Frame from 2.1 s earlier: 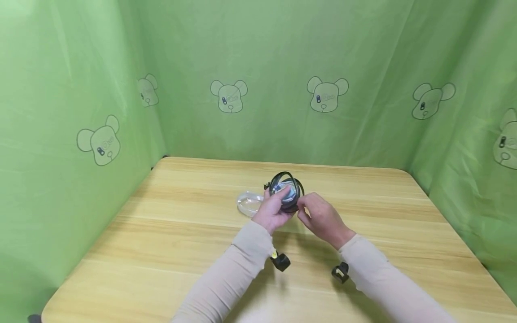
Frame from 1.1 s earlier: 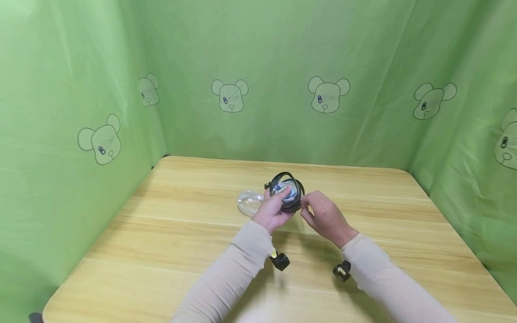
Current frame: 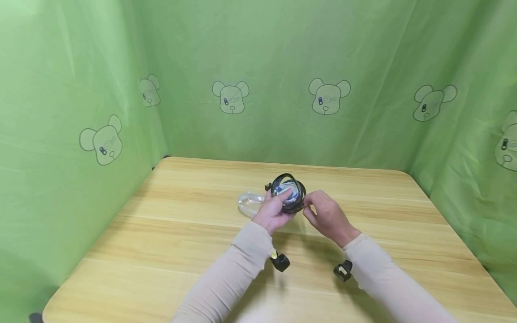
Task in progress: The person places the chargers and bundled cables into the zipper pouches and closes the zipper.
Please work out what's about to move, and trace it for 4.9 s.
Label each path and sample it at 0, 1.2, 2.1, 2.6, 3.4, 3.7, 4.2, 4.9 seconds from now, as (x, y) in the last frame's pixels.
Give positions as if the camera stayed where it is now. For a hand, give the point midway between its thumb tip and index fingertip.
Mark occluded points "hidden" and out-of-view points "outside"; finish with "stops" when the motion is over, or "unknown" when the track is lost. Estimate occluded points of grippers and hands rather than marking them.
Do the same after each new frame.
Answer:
right hand: (319, 203) (322, 197) (324, 195) (325, 194) (326, 195) (327, 195) (327, 197) (321, 200)

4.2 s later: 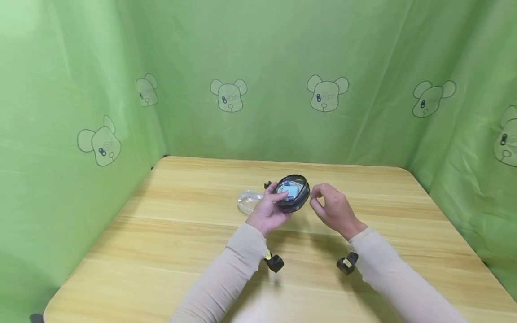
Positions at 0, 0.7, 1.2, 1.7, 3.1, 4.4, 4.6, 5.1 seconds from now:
right hand: (326, 195) (320, 198) (314, 201) (316, 200) (321, 200) (327, 195) stops

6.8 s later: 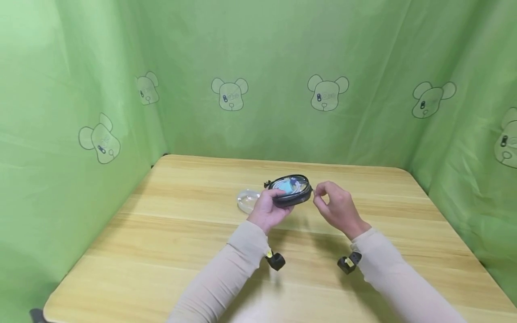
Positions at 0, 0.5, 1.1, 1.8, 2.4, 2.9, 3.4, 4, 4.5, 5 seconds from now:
left hand: (297, 188) (294, 182) (292, 178) (287, 179) (287, 181) (288, 182) (288, 182) (287, 182) (288, 183) (292, 182)
right hand: (329, 193) (325, 197) (317, 199) (312, 203) (311, 205) (311, 205) (312, 205) (313, 204) (316, 201) (320, 198)

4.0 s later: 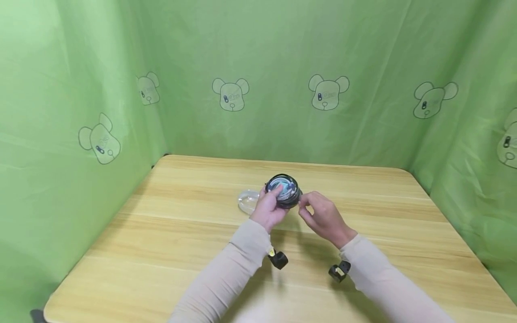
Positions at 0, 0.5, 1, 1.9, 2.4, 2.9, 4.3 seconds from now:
right hand: (314, 204) (317, 202) (320, 199) (323, 196) (323, 197) (324, 198) (333, 197)

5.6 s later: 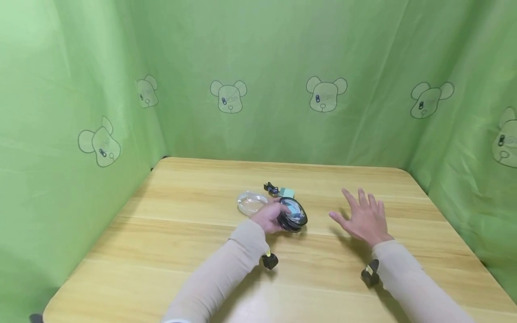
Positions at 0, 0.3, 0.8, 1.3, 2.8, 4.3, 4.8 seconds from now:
black zipper pouch with clear window: (292, 214) (294, 215) (300, 215) (305, 215) (315, 218) stops
left hand: (299, 204) (303, 205) (308, 207) (312, 210) (293, 192) (263, 197) (257, 196)

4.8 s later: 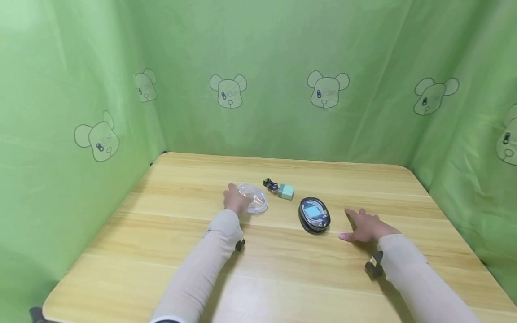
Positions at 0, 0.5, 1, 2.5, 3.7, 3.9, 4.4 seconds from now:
white transparent zipper pouch: (252, 198) (254, 196) (253, 187) (245, 188) stops
left hand: (256, 192) (259, 191) (257, 181) (248, 177) stops
right hand: (353, 222) (353, 222) (354, 222) (353, 209) (323, 188) (320, 188) (312, 187)

